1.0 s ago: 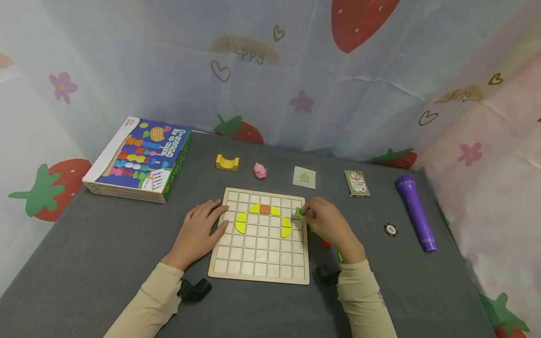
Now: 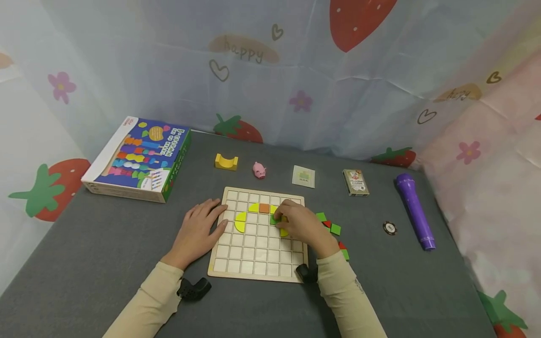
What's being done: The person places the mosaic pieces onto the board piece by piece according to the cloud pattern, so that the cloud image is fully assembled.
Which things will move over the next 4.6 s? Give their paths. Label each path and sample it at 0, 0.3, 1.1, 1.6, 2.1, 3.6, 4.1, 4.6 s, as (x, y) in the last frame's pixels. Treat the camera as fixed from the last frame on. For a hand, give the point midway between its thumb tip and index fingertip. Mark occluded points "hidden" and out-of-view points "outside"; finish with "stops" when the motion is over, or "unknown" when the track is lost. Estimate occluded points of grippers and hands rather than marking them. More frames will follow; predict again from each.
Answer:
green square tile: (336, 229) (336, 229) (336, 228) (336, 226) (310, 216) (262, 219) stops
right hand: (272, 220) (271, 220) (328, 224) (329, 224) (304, 216) (260, 219) (262, 219) (295, 207)

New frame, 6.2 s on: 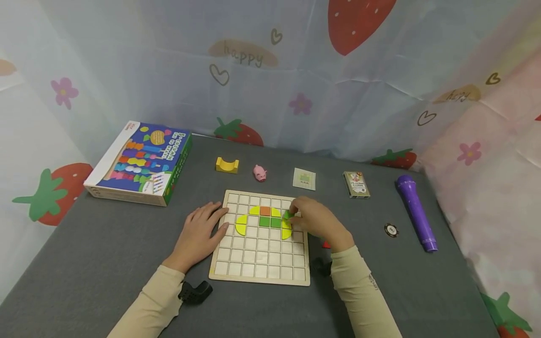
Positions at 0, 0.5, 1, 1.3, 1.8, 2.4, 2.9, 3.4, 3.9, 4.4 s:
green square tile: (287, 215) (259, 222) (251, 219) stops
right hand: (285, 216) (260, 221) (253, 219) (252, 219) (257, 214) (268, 207) (277, 204) (319, 223) (321, 230) (319, 231)

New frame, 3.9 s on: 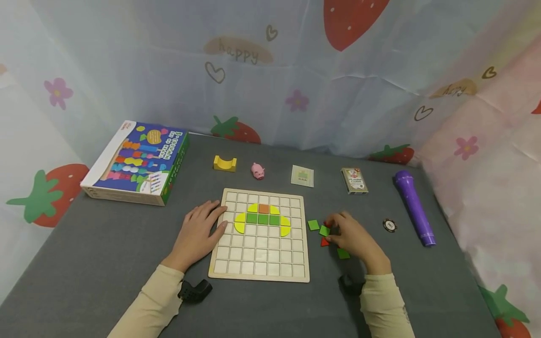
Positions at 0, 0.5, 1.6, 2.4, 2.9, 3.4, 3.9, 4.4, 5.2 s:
green square tile: (325, 231) (324, 230) (275, 230) stops
green square tile: (343, 253) (343, 253) (343, 253) (343, 253) (343, 253) (341, 250) (331, 246) (303, 234) (262, 229)
right hand: (319, 227) (318, 228) (275, 228) (277, 229) (327, 236) (332, 246) (325, 242) (297, 233) (261, 228)

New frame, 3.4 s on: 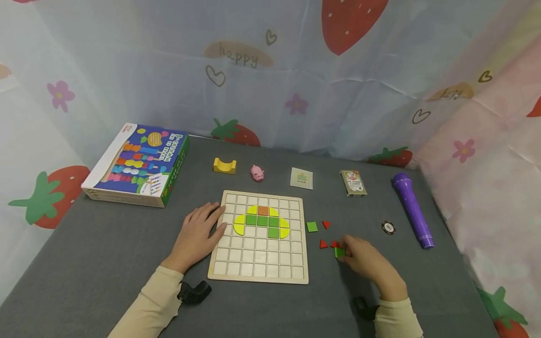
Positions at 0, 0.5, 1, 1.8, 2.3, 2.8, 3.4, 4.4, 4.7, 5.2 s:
green square tile: (340, 252) (330, 247) (302, 235) (261, 230) stops
green square tile: (312, 226) (312, 226) (312, 226) (312, 226) (312, 226) (312, 226) (310, 224) (268, 222) (254, 228) (250, 230)
right hand: (331, 248) (324, 243) (296, 234) (260, 230) (261, 230) (297, 216) (305, 221) (266, 221) (254, 226) (250, 228)

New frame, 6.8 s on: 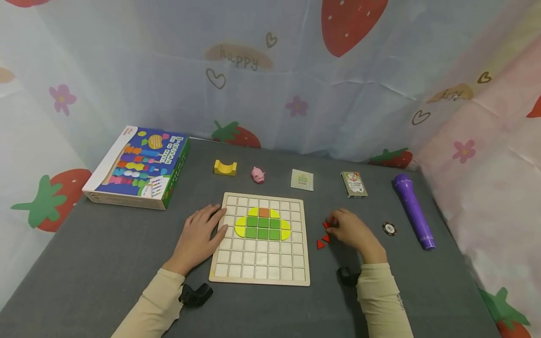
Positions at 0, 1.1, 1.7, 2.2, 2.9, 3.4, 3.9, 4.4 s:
red triangle tile: (326, 225) (256, 240) (250, 244) stops
red triangle tile: (326, 238) (326, 238) (326, 238) (326, 238) (326, 237) (327, 238) (326, 235) (288, 240)
right hand: (320, 223) (257, 239) (250, 240) (252, 237) (312, 231) (319, 233) (317, 233) (284, 236)

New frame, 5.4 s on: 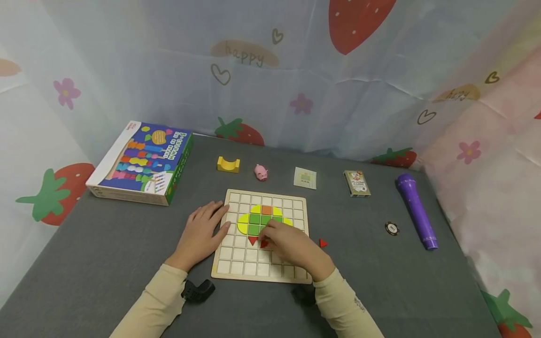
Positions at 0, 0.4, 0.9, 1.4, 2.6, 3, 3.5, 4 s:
red triangle tile: (323, 243) (323, 243) (323, 243) (323, 243) (322, 242) (323, 241) (295, 242) (276, 244)
right hand: (260, 240) (260, 240) (264, 236) (267, 237) (308, 238) (312, 239) (288, 241) (270, 242)

